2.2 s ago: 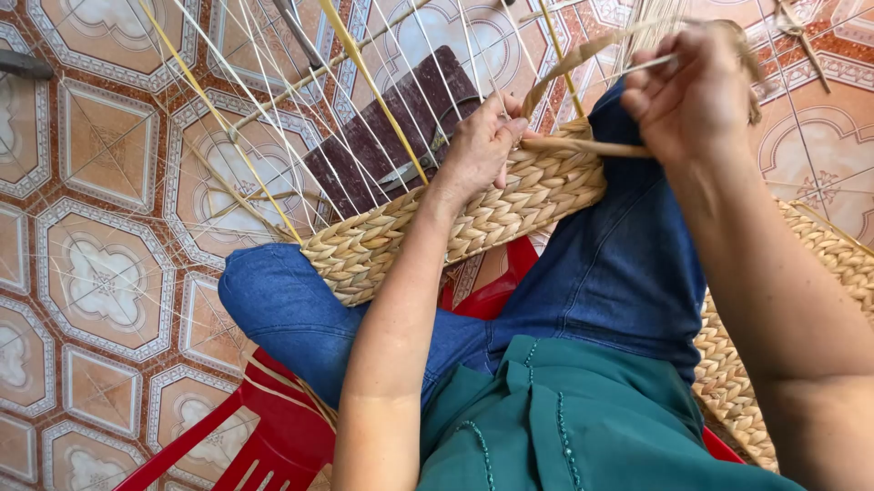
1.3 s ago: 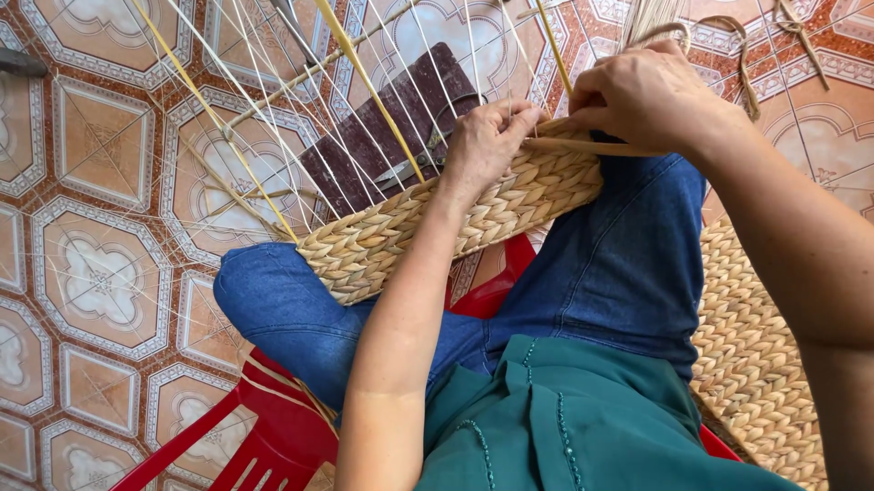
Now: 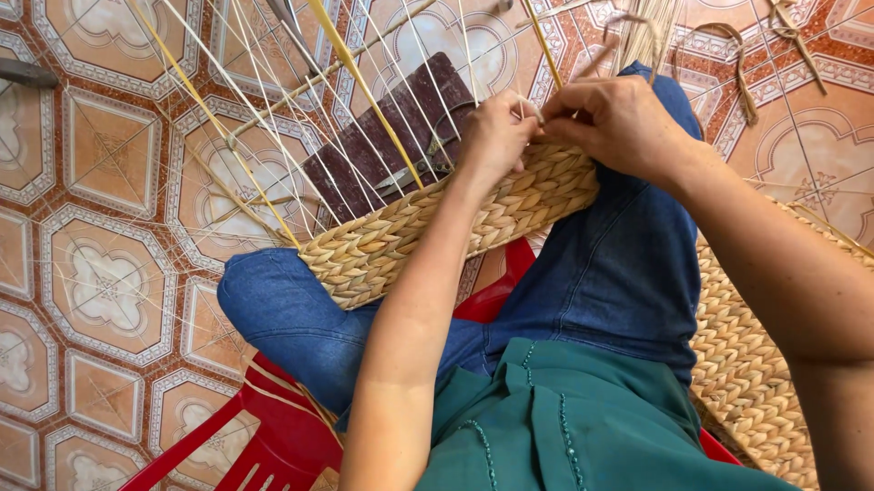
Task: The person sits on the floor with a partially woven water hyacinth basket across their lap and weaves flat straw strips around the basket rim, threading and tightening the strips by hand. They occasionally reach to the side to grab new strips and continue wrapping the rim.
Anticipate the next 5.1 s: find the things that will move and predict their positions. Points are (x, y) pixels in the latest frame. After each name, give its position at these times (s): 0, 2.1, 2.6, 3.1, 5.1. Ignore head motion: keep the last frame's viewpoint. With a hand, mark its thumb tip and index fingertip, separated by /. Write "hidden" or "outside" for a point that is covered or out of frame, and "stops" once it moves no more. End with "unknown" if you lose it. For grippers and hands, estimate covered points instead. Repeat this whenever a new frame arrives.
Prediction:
partially woven water hyacinth basket on frame: (417, 225) (437, 203) stops
flat tan straw strip: (598, 57) hidden (593, 77) stops
long pale straw strip: hidden (265, 386) (247, 402) (318, 333) hidden
left hand: (533, 119)/(532, 119) (294, 390)/(291, 389) (283, 382)/(283, 379) (327, 359)/(345, 341) unknown

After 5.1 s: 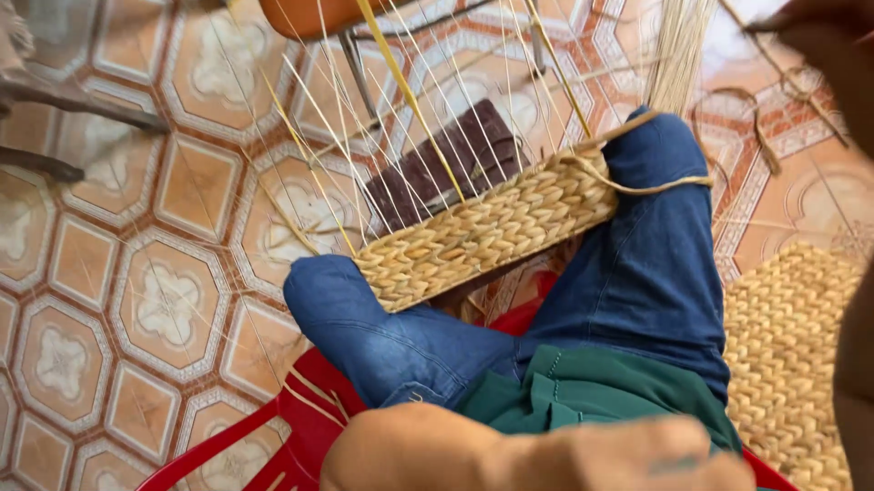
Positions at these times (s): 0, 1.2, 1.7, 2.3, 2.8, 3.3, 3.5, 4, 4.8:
partially woven water hyacinth basket on frame: (471, 232) (442, 262) (433, 267) (447, 264) (446, 270) (440, 269) (438, 269) (447, 264) (444, 265)
flat tan straw strip: (649, 188) (649, 188) (603, 144) (564, 122) (537, 105) (542, 101) (593, 151) (633, 110) (501, 122)
long pale straw strip: hidden (743, 132) (681, 133) (748, 120) (749, 132) (747, 129) (717, 142) (674, 156) hidden
right hand: (723, 65)/(715, 58) (555, 171)/(559, 163) (591, 201)/(574, 188) (585, 152)/(591, 145) (563, 136)/(545, 112) (565, 119)/(562, 124) (610, 86)/(600, 96) (720, 66)/(699, 79) (571, 165)/(572, 151)

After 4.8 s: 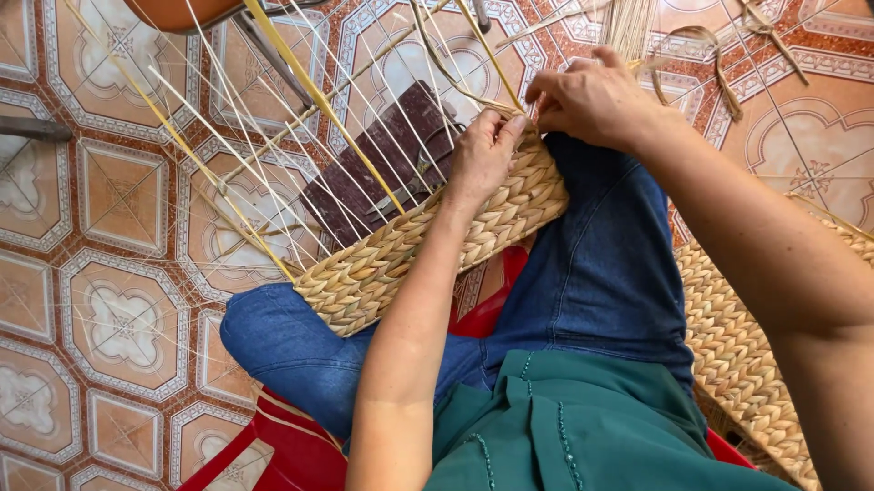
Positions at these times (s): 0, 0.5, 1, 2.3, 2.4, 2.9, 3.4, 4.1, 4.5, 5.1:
partially woven water hyacinth basket on frame: (414, 243) (415, 243) (413, 238) (408, 243) (392, 252) (420, 231) (408, 238) (393, 244) (403, 240) (398, 246)
flat tan straw strip: (457, 82) (459, 71) (464, 53) (483, 48) (482, 47) (485, 48) (487, 48) (516, 39) (476, 47) (383, 101)
long pale straw strip: hidden hidden hidden (420, 157) (441, 166) (410, 124) (398, 110) (403, 102) (353, 157) (344, 222)
left hand: (520, 115)/(517, 124) (506, 118)/(510, 117) (499, 104)/(492, 95) (478, 143)/(480, 130) (445, 160)/(443, 155) (294, 241)/(290, 237) (498, 133)/(485, 131) (486, 140)/(478, 121) (491, 135)/(485, 129) (491, 146)/(482, 137)
right hand: (541, 124)/(541, 107) (544, 108)/(530, 105) (542, 128)/(524, 90) (536, 126)/(538, 100) (536, 124)/(541, 104) (543, 119)/(541, 104) (538, 124)/(534, 104) (534, 99)/(533, 95) (500, 102)/(496, 92) (506, 117)/(506, 104)

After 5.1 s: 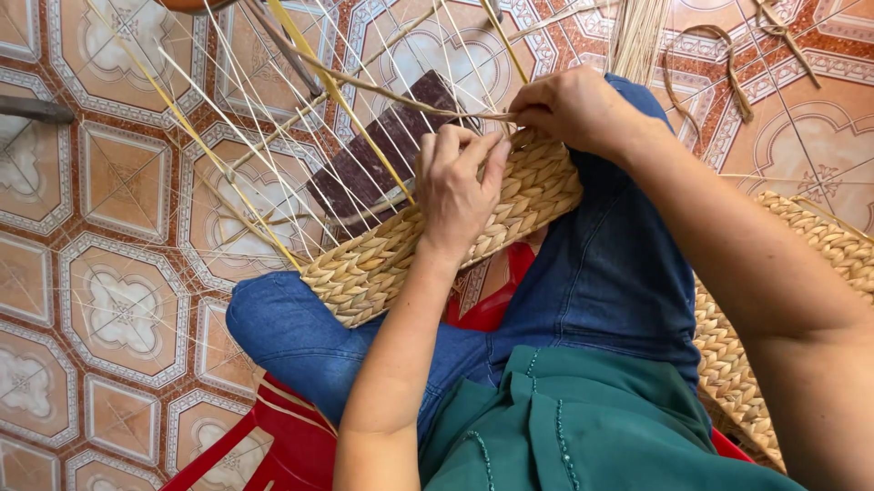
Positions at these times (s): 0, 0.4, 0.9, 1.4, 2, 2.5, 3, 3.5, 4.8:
partially woven water hyacinth basket on frame: (407, 241) (409, 240) (407, 240) (389, 250) (450, 237) (433, 232) (415, 238) (399, 241) (391, 245)
flat tan straw strip: (396, 95) (403, 65) (388, 99) (369, 117) hidden hidden hidden hidden hidden
long pale straw strip: (355, 215) (404, 195) (488, 160) (488, 160) (456, 177) (462, 129) (407, 79) (449, 73) hidden
left hand: (505, 144)/(495, 135) (503, 110)/(512, 113) (462, 104)/(479, 88) (476, 162)/(458, 154) (464, 199)/(434, 165) (470, 139)/(456, 132) (483, 107)/(491, 110) (479, 152)/(462, 116) (472, 168)/(466, 161)
right hand: (520, 115)/(519, 102) (522, 107)/(525, 96) (514, 110)/(517, 104) (515, 113)/(521, 102) (515, 112)/(514, 95) (504, 133)/(504, 123) (512, 119)/(511, 118) (506, 129)/(497, 120) (504, 121)/(497, 109)

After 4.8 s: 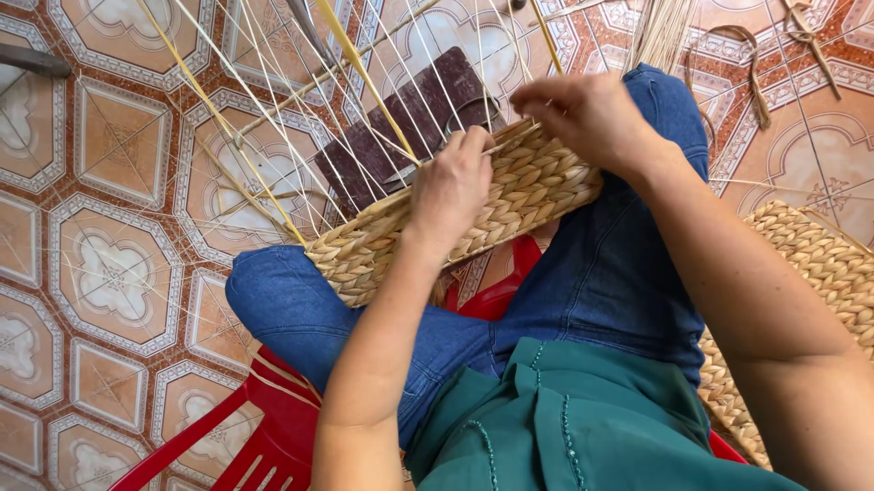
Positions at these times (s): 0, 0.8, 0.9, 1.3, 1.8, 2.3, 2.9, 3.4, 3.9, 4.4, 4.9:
partially woven water hyacinth basket on frame: (400, 229) (457, 217) (462, 210) (469, 216) (489, 208) (471, 211) (457, 211) (446, 232) (471, 222) stops
long pale straw strip: hidden (470, 23) (460, 27) (443, 47) (448, 107) (452, 158) (426, 182) (417, 202) (473, 151) hidden hidden
curled brown straw strip: (728, 30) (728, 30) (728, 30) (728, 30) (728, 30) (728, 30) (708, 58) (711, 62) outside (624, 163) (472, 157)
thin pale reed strand: hidden hidden hidden hidden hidden hidden hidden hidden (817, 131) (557, 304) (724, 207)
left hand: (489, 154)/(483, 147) (479, 92)/(483, 111) (471, 98)/(492, 113) (481, 139)/(471, 135) (496, 152)/(485, 155) (375, 202)/(371, 187) (369, 226)/(368, 215) (357, 242)/(355, 233) (401, 181)/(394, 156) (631, 106)/(658, 100) (375, 124)/(412, 108)
right hand: (528, 106)/(520, 94) (509, 109)/(510, 102) (505, 108)/(508, 106) (502, 121)/(504, 115) (501, 118)/(506, 110) (586, 73)/(580, 47) (696, 106)/(709, 92) (689, 99)/(708, 93) (848, 18)/(851, 7) (687, 300)/(665, 281) (834, 223)/(809, 221)

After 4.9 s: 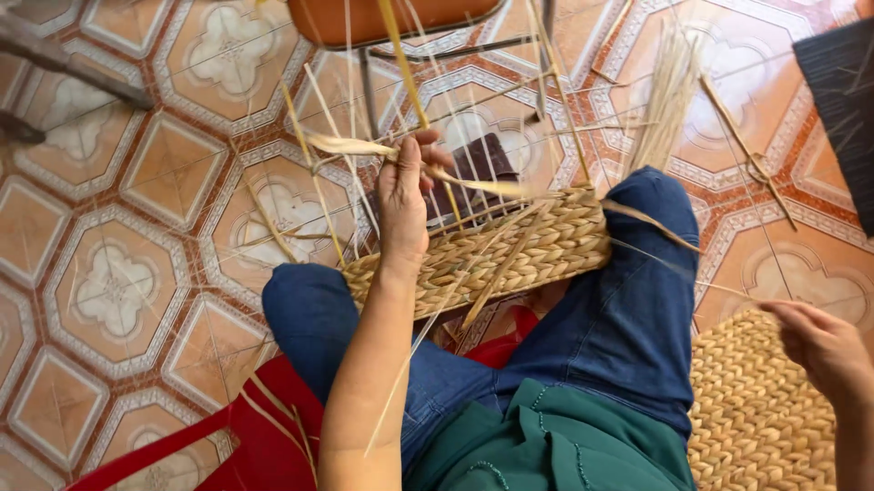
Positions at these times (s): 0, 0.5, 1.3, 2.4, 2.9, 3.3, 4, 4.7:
partially woven water hyacinth basket on frame: (471, 256) (471, 256) (471, 256) (467, 247) (420, 256) (436, 254) (442, 255) (459, 249)
curled brown straw strip: (478, 185) (196, 373) (211, 328) hidden hidden hidden hidden hidden
thin pale reed strand: (683, 273) (409, 379) (437, 315) (520, 188) (522, 180) (555, 182) hidden hidden
left hand: (409, 142)/(439, 138) (348, 247)/(375, 253) (214, 257)/(223, 244) (495, 193)/(494, 186) (515, 179)/(511, 175) (537, 185)/(535, 181) (524, 227)/(514, 190) (498, 165)/(478, 160)
right hand: (781, 311)/(761, 308) (721, 232)/(719, 225) (497, 296)/(477, 272) (805, 241)/(795, 237) (529, 166)/(532, 159) (559, 184)/(563, 179) (538, 155)/(545, 156) (516, 186)/(517, 180)

